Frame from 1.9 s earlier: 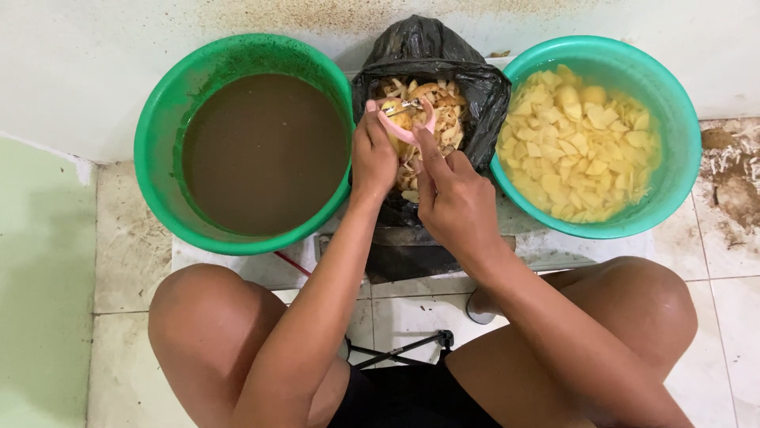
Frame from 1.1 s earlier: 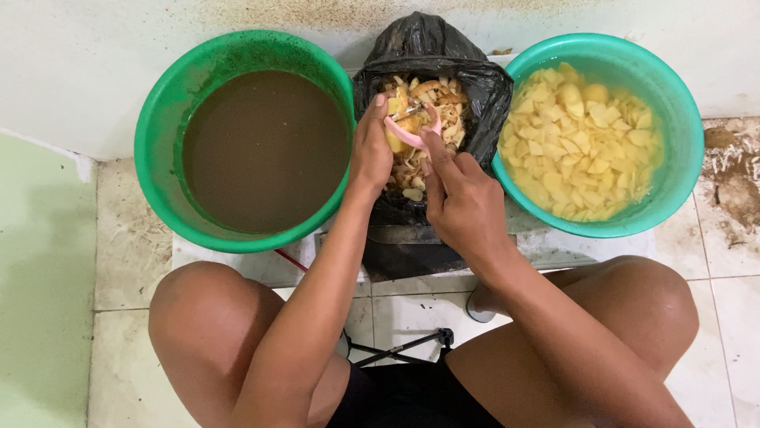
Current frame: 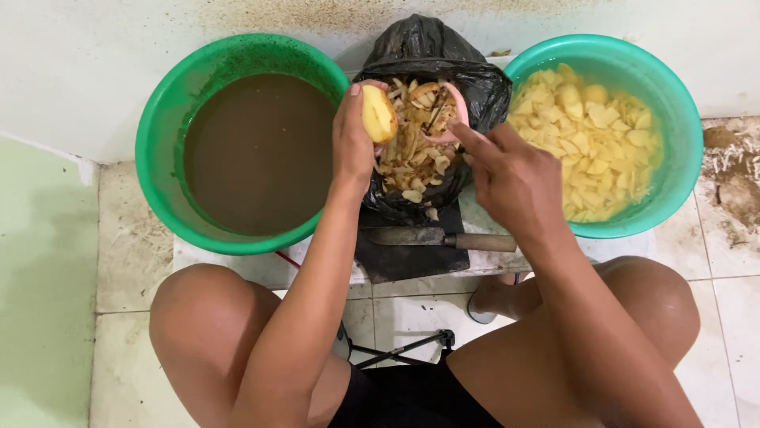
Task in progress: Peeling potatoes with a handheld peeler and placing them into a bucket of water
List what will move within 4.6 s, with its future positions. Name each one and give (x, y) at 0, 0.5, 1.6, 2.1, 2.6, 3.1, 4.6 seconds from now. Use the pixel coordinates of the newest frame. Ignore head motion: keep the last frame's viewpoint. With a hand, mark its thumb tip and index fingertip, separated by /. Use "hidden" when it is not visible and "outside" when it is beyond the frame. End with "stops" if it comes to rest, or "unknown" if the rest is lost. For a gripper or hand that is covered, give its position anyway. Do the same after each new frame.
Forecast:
partly peeled yellow potato: (378, 114) (380, 122) (365, 112) (389, 121) (392, 124) (402, 132) (400, 127)
pink Y-shaped peeler: (456, 131) (491, 103) (416, 153) (456, 126) (446, 127) (430, 129) (418, 138)
left hand: (355, 88)/(384, 85) (361, 98)/(384, 102) (334, 95)/(371, 94) (370, 94)/(400, 99) (375, 98)/(407, 87) (382, 109)/(410, 110) (369, 109)/(397, 131)
right hand: (471, 154)/(454, 131) (506, 128)/(497, 82) (427, 172)/(417, 145) (472, 151)/(447, 132) (458, 155)/(449, 122) (439, 155)/(433, 120) (423, 166)/(423, 125)

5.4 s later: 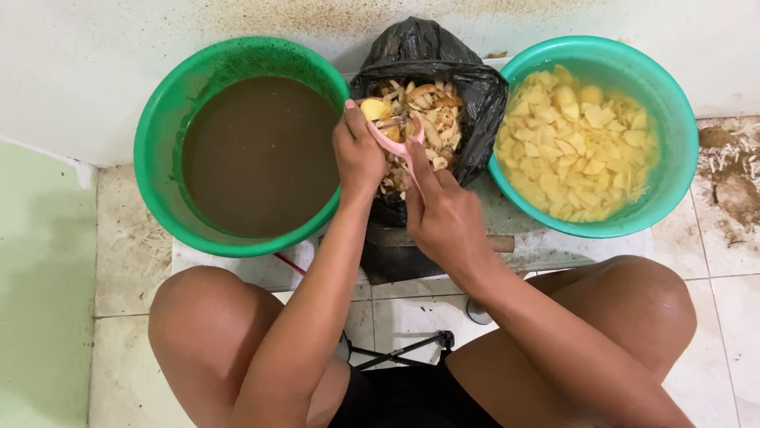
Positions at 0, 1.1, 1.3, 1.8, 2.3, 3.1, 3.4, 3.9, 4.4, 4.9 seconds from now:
partly peeled yellow potato: (376, 114) (385, 120) (384, 120) (383, 116) (348, 112) (367, 119) (384, 126) (387, 129) (392, 130) (374, 119)
pink Y-shaped peeler: (406, 150) (412, 144) (410, 144) (410, 145) (408, 173) (450, 123) (453, 121) (461, 116) (420, 141) (411, 153)
left hand: (351, 107)/(383, 108) (364, 99)/(385, 97) (359, 101)/(383, 96) (364, 102)/(387, 99) (315, 90)/(341, 89) (341, 90)/(364, 88) (369, 94)/(390, 98) (372, 97)/(403, 104) (374, 104)/(406, 102) (348, 97)/(382, 98)
right hand: (407, 182)/(410, 141) (418, 172)/(415, 133) (416, 172)/(412, 133) (416, 173)/(412, 134) (414, 196)/(407, 164) (470, 150)/(444, 124) (474, 144)/(448, 117) (466, 144)/(469, 103) (432, 168)/(421, 131) (423, 177)/(412, 140)

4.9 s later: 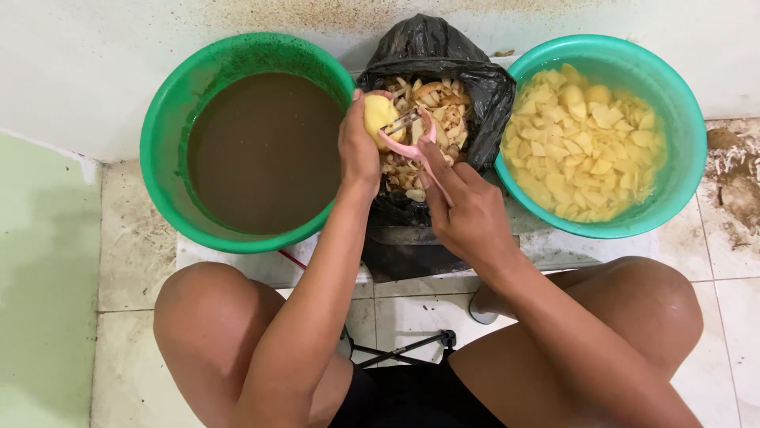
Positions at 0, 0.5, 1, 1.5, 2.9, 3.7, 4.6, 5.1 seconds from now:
partly peeled yellow potato: (381, 118) (383, 115) (383, 115) (396, 126) (387, 119) (359, 111) (396, 122) (408, 136)
pink Y-shaped peeler: (419, 152) (419, 153) (456, 135) (459, 125) (420, 152) (444, 142) (463, 118) (439, 128)
left hand: (356, 95)/(390, 97) (363, 97)/(385, 97) (359, 89)/(385, 93) (382, 97)/(406, 109) (365, 104)/(392, 103) (329, 85)/(355, 88) (385, 96)/(393, 95) (396, 101)/(425, 107)
right hand: (430, 177)/(421, 140) (427, 184)/(419, 149) (470, 163)/(452, 132) (473, 155)/(460, 115) (429, 181)/(419, 140) (451, 176)/(437, 143) (471, 144)/(468, 107) (451, 155)/(442, 119)

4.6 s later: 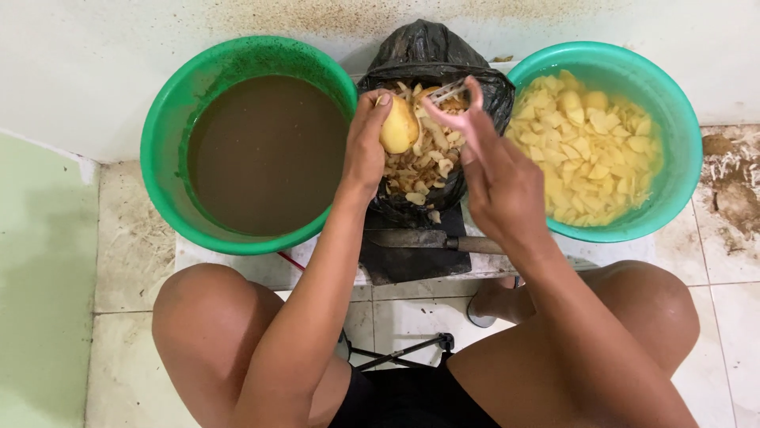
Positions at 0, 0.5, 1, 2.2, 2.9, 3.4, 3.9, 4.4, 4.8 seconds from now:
partly peeled yellow potato: (398, 125) (410, 138) (410, 140) (402, 129) (396, 126) (383, 118) (394, 127) stops
pink Y-shaped peeler: (464, 121) (440, 131) (436, 140) (435, 142) (431, 144) (455, 138) (465, 122) (434, 134) (427, 145)
left hand: (387, 99)/(395, 98) (398, 104)/(426, 110) (388, 108)/(419, 111) (379, 97)/(409, 104) (374, 97)/(400, 108) (354, 89)/(384, 95) (371, 97)/(397, 104) (378, 100)/(406, 107) (367, 101)/(397, 107)
right hand: (472, 147)/(469, 111) (452, 158)/(444, 122) (447, 165)/(438, 131) (444, 169)/(441, 131) (440, 169)/(433, 133) (466, 163)/(450, 137) (474, 150)/(471, 115) (445, 159)/(435, 124) (435, 170)/(426, 134)

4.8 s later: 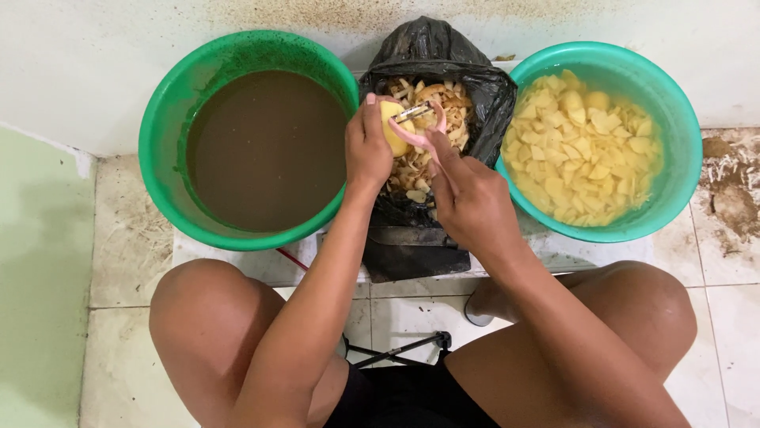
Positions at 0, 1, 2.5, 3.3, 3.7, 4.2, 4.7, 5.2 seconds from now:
partly peeled yellow potato: (395, 126) (388, 117) (387, 108) (400, 118) (368, 112) (385, 119) (400, 125) (380, 114)
pink Y-shaped peeler: (429, 141) (468, 120) (421, 150) (428, 142) (438, 147) (449, 134) (431, 137) (424, 151)
left hand: (368, 96)/(398, 104) (377, 90)/(395, 86) (361, 94)/(386, 90) (375, 96)/(399, 98) (333, 84)/(365, 87) (353, 90)/(388, 96) (375, 98)/(404, 99) (351, 96)/(380, 99)
right hand: (436, 167)/(428, 131) (476, 151)/(472, 108) (431, 172)/(424, 139) (436, 167)/(431, 128) (448, 173)/(438, 146) (459, 155)/(449, 126) (441, 160)/(433, 125) (432, 174)/(424, 145)

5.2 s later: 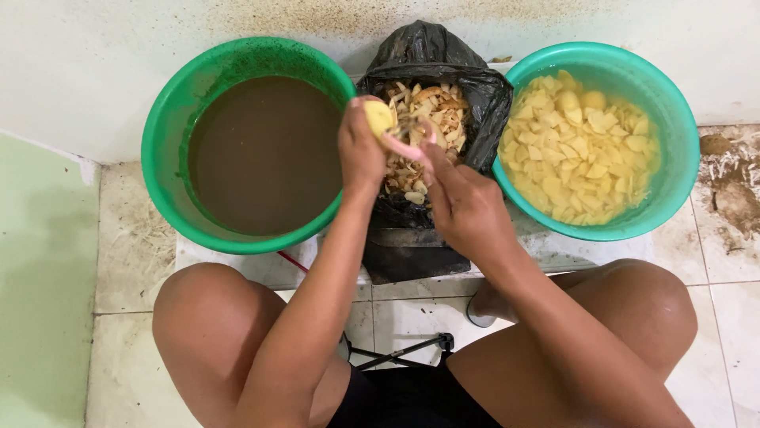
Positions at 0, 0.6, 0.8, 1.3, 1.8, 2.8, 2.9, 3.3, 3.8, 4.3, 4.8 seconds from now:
partly peeled yellow potato: (378, 119) (384, 123) (385, 124) (390, 126) (393, 127) (387, 122) (385, 121) (392, 130) (408, 145) (410, 146) (401, 135)
pink Y-shaped peeler: (420, 155) (452, 134) (452, 126) (463, 115) (422, 136) (446, 124) (453, 120) (445, 119) (456, 118) (456, 122) (454, 113)
left hand: (349, 101)/(378, 104) (358, 94)/(387, 92) (361, 96)/(382, 97) (371, 98)/(393, 99) (363, 102)/(388, 102) (359, 94)/(394, 85) (361, 96)/(394, 83) (378, 111)/(399, 95) (404, 123)/(417, 80) (403, 124)/(411, 87) (389, 118)/(407, 108)
right hand: (429, 176)/(420, 148) (461, 163)/(454, 124) (462, 156)/(450, 117) (475, 142)/(474, 107) (438, 160)/(428, 129) (470, 141)/(452, 117) (477, 130)/(459, 111) (474, 137)/(451, 121) (471, 143)/(462, 112) (469, 147)/(460, 117) (468, 132)/(466, 95)

